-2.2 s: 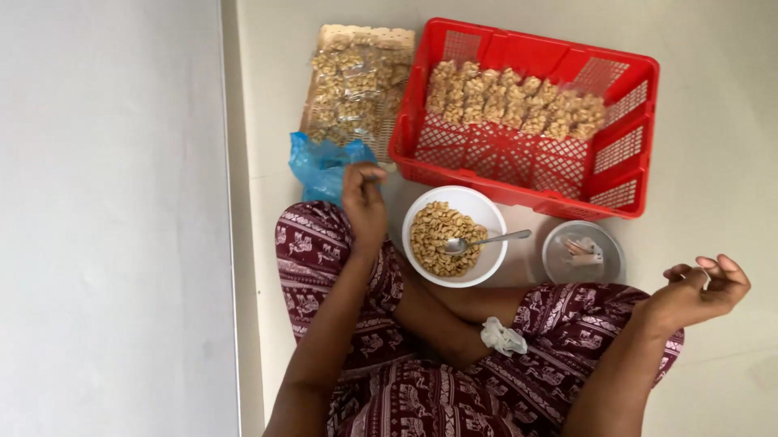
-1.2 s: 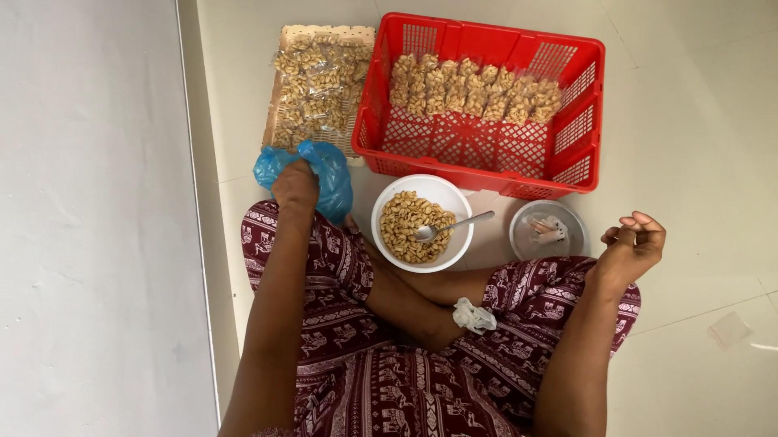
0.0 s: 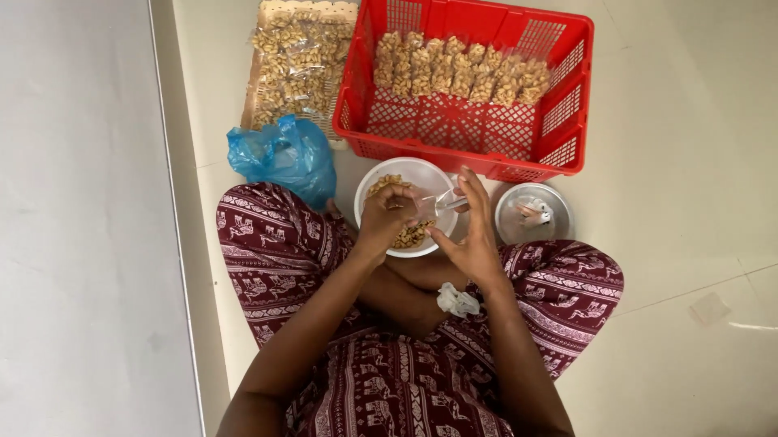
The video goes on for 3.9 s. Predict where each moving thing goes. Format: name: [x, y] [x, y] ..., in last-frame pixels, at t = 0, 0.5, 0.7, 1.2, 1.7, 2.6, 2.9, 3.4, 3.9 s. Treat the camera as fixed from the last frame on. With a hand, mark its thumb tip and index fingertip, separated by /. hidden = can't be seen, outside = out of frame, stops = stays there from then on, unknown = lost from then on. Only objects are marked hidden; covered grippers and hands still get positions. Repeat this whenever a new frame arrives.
metal spoon: [445, 198] [445, 198] [445, 198] [445, 198] [442, 200] [449, 207] [458, 201] [424, 182] [393, 189]
small clear plastic pouch: [424, 204] [443, 206] [435, 210] [379, 190] [368, 191] [372, 190] [381, 193] [393, 197] [395, 199]
left hand: [422, 203]/[414, 195] [441, 217]/[431, 173] [444, 236]/[437, 190] [397, 196]/[387, 173] [382, 194]/[370, 174] [384, 192]/[370, 170] [389, 201]/[379, 176] [402, 211]/[393, 182] [408, 209]/[397, 183]
right hand: [429, 224]/[463, 174] [434, 225]/[452, 180] [432, 230]/[453, 182] [470, 200]/[491, 172] [466, 204]/[455, 198] [494, 201]/[479, 200] [522, 194]/[502, 192] [477, 168]/[462, 172] [420, 195]/[413, 193]

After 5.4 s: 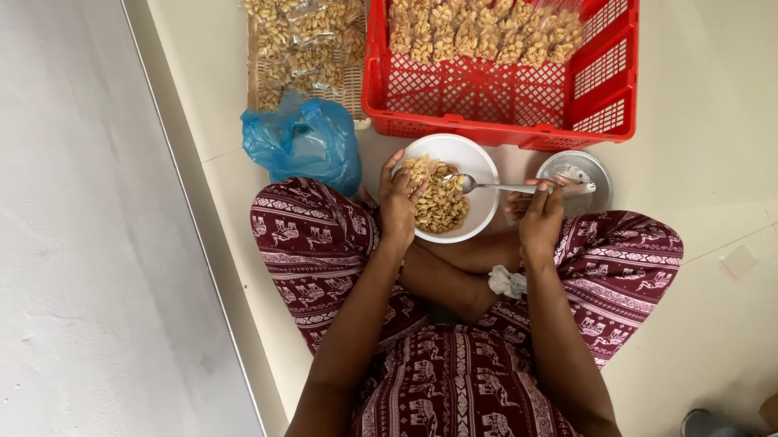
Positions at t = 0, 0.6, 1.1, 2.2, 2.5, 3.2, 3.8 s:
metal spoon: [496, 186] [515, 164] [534, 168] [514, 169] [505, 179] [473, 196] [528, 165]
small clear plastic pouch: [419, 174] [444, 176] [441, 177] [450, 178] [424, 163] [436, 166] [452, 173]
left hand: [407, 171]/[402, 149] [429, 172]/[427, 153] [432, 171]/[429, 153] [458, 191]/[449, 161] [430, 173]/[412, 145] [440, 176]/[425, 144] [451, 186]/[443, 153]
right hand: [546, 184]/[529, 182] [586, 169]/[564, 162] [608, 183]/[586, 172] [571, 172]/[549, 170] [556, 171]/[539, 173] [518, 187]/[502, 186] [603, 178]/[579, 168]

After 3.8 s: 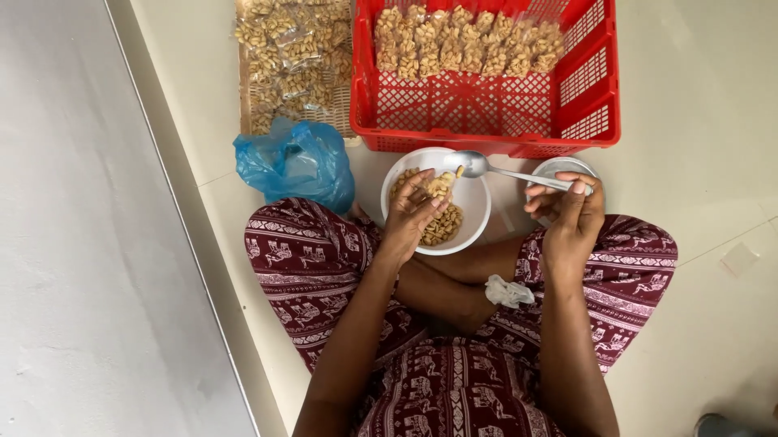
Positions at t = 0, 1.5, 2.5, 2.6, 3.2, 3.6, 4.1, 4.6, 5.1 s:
metal spoon: [513, 174] [499, 190] [495, 178] [492, 183] [494, 181] [476, 207] [476, 195] stops
small clear plastic pouch: [440, 185] [407, 179] [423, 188] [424, 187] [432, 187] [436, 190] [453, 212] stops
left hand: [440, 198]/[431, 166] [405, 190]/[394, 165] [423, 195]/[419, 171] [425, 195]/[421, 170] [431, 198]/[426, 174] [441, 202]/[428, 185] [460, 215]/[458, 197] [451, 203]/[451, 207] [453, 197]/[455, 202]
right hand: [586, 183]/[563, 174] [544, 183]/[528, 184] [556, 196]/[536, 189] [548, 198]/[528, 192] [556, 194]/[533, 186] [513, 201]/[507, 194] [461, 206]/[464, 200] stops

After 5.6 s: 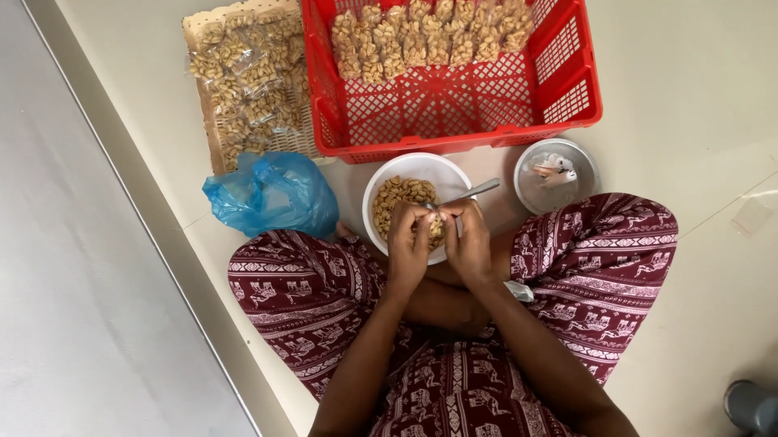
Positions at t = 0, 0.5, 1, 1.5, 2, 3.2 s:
small clear plastic pouch: [435, 226] [432, 218] [425, 222] [491, 115] [520, 54] [514, 48]
left hand: [429, 209]/[434, 218] [427, 209]/[429, 200] [415, 207]/[420, 206] [387, 202]/[393, 188] [387, 193]/[393, 184] [393, 189]/[400, 182]
right hand: [446, 212]/[443, 209] [437, 209]/[438, 194] [428, 208]/[427, 207] [495, 102]/[494, 96] [539, 53]/[531, 46] [524, 35]/[525, 36]

